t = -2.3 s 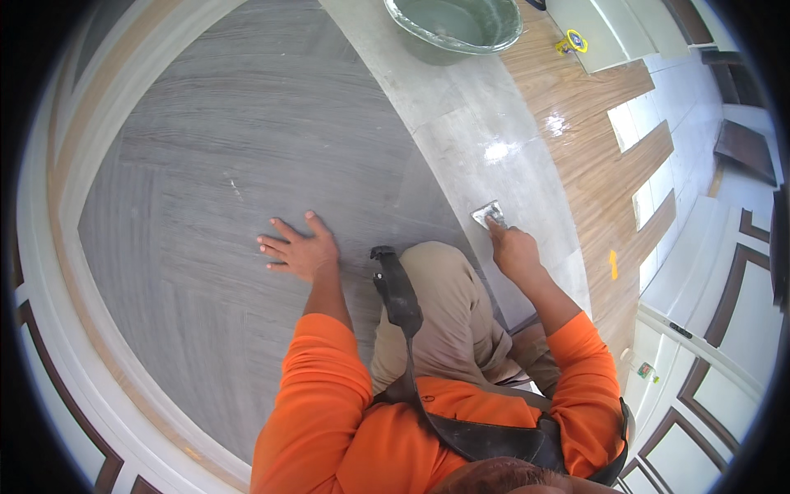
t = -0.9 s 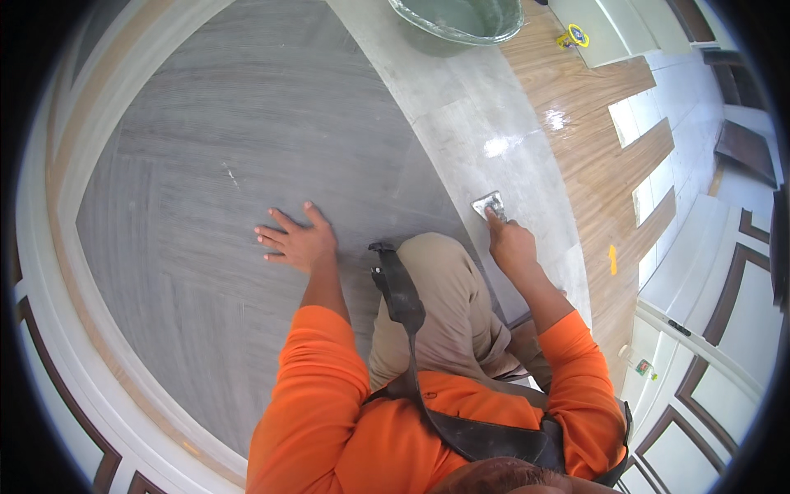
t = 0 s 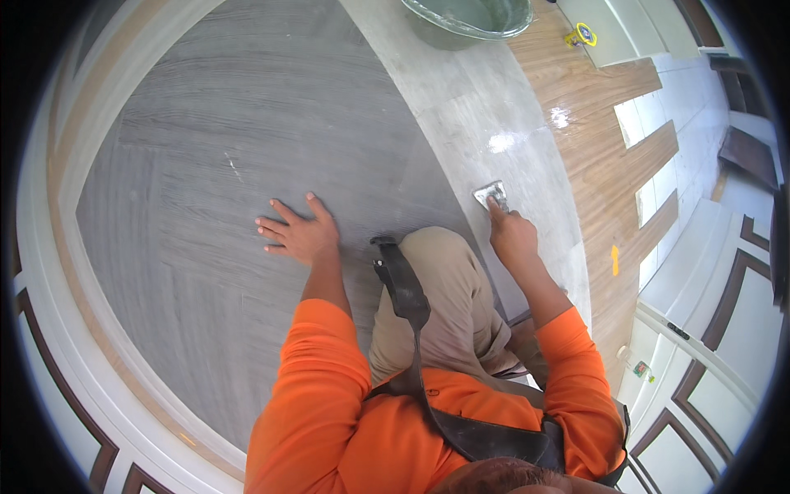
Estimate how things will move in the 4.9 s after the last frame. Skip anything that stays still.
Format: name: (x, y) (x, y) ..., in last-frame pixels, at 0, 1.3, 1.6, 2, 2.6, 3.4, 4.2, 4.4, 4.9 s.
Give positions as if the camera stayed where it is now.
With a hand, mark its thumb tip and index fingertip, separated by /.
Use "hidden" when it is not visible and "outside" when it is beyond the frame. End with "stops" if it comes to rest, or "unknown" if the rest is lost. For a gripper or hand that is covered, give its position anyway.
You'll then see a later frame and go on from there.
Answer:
right hand: (495, 220)/(490, 202) (495, 215)/(491, 198) (496, 215)/(492, 198) (495, 218)/(492, 201) (493, 214)/(489, 198) (480, 222)/(478, 207) stops

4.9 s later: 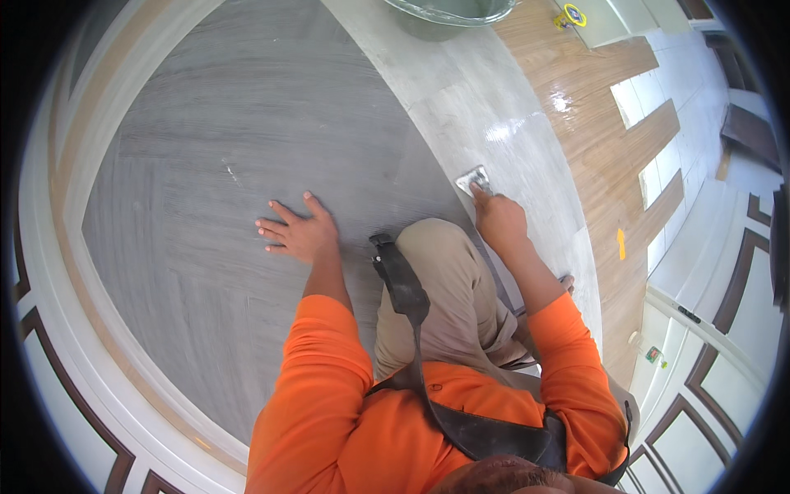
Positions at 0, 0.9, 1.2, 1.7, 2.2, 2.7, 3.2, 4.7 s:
metal putty scraper: (475, 182) (492, 220) (492, 225) (491, 224) (492, 225) (483, 221) (492, 224) (485, 222)
right hand: (478, 206)/(474, 190) (497, 245)/(490, 225) (498, 250)/(489, 230) (500, 250)/(491, 230) (498, 249)/(489, 230) (495, 247)/(485, 227) (500, 248)/(492, 230) (488, 246)/(479, 228)

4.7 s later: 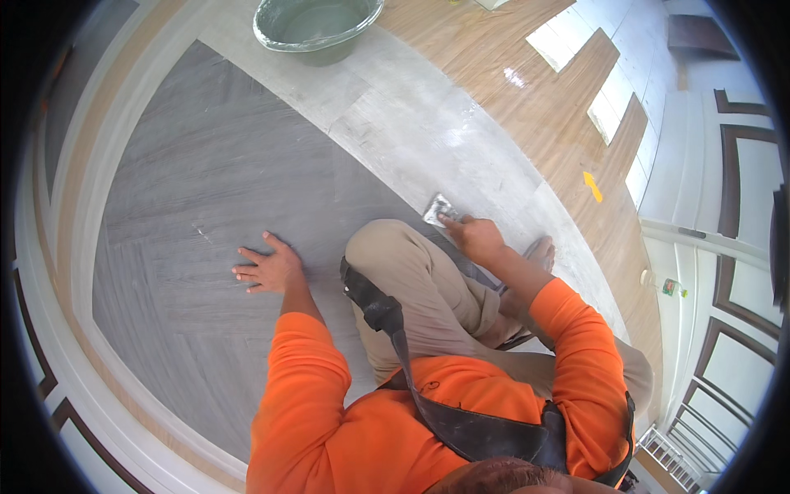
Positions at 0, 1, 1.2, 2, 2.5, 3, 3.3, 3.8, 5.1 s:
metal putty scraper: (441, 211) (452, 163) (439, 122) (449, 134) stops
left hand: (265, 233)/(237, 252) (253, 241)/(227, 260) (253, 241)/(228, 263) (242, 251)/(228, 281) (236, 251)/(222, 279) unknown
right hand: (451, 233)/(437, 218) (451, 182)/(452, 168) (441, 137)/(439, 129) (443, 143)/(447, 136) (434, 139)/(436, 137) (438, 138)/(442, 138) (438, 140)/(441, 140) (432, 139)/(435, 136) (437, 138)/(442, 132)

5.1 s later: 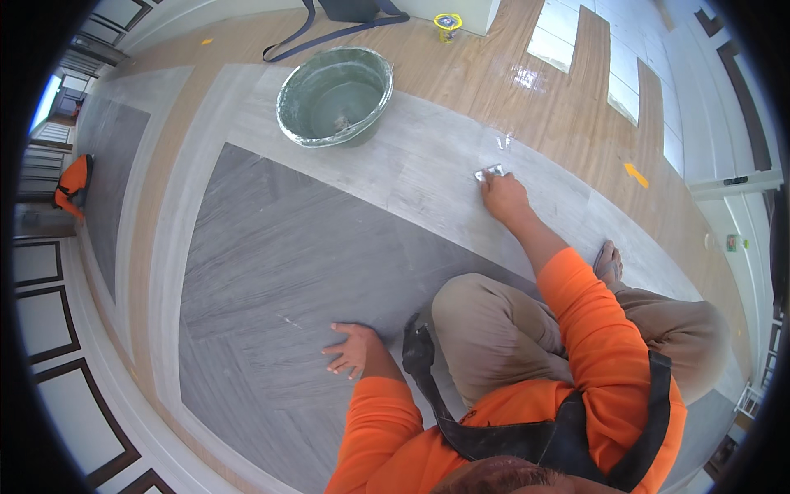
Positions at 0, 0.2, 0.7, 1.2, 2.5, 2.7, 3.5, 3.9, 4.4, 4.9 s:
metal putty scraper: (490, 174) (492, 164) (491, 161) (477, 174) (472, 160) (472, 164) (476, 166) (458, 162) (460, 165) (454, 159)
right hand: (484, 182)/(486, 174) (484, 173)/(487, 166) (483, 172)/(485, 164) (473, 181)/(475, 175) (465, 172)/(467, 165) (465, 173)/(466, 164) (469, 175)/(470, 166) (454, 173)/(455, 166) stops

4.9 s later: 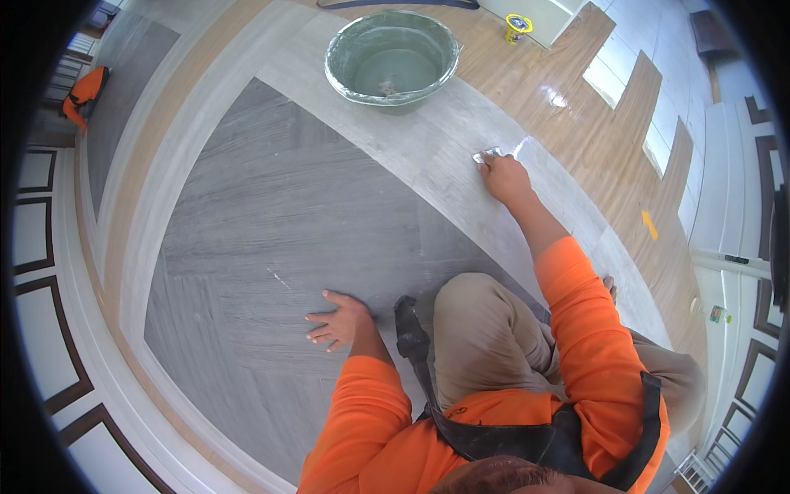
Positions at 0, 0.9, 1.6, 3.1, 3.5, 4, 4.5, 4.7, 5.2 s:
metal putty scraper: (488, 156) (491, 159) (491, 159) (484, 154) (537, 157) (502, 156) (502, 147) (503, 153) (495, 135)
right hand: (483, 168)/(485, 163) (487, 171)/(488, 164) (484, 168)/(485, 162) (478, 165)/(480, 155) (527, 163)/(531, 156) (496, 162)/(499, 156) (494, 157)/(496, 150) (497, 160)/(497, 152) (490, 142)/(491, 136)

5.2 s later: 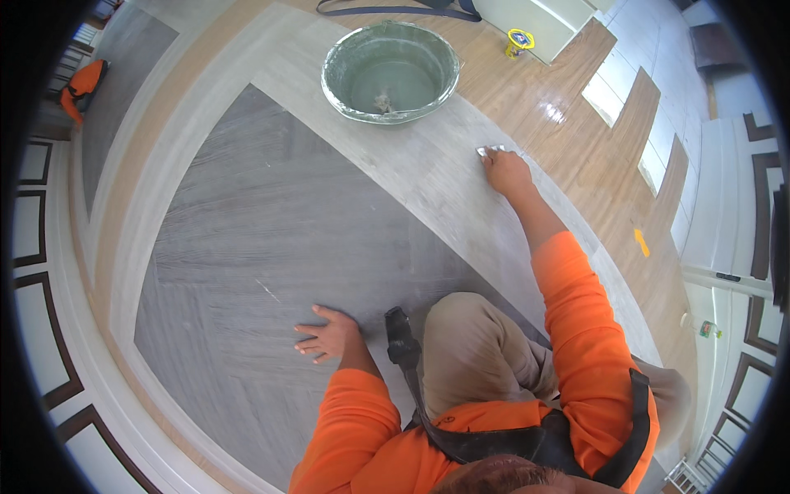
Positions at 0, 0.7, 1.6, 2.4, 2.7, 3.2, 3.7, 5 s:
metal putty scraper: (491, 152) (481, 124) (488, 124) (489, 128) (489, 127) (490, 125) (486, 131) (489, 121)
right hand: (485, 159)/(487, 152) (480, 130)/(483, 128) (484, 131)/(487, 128) (484, 135)/(487, 131) (483, 135)/(487, 132) (484, 134)/(488, 130) (479, 135)/(484, 134) (490, 125)/(492, 122)

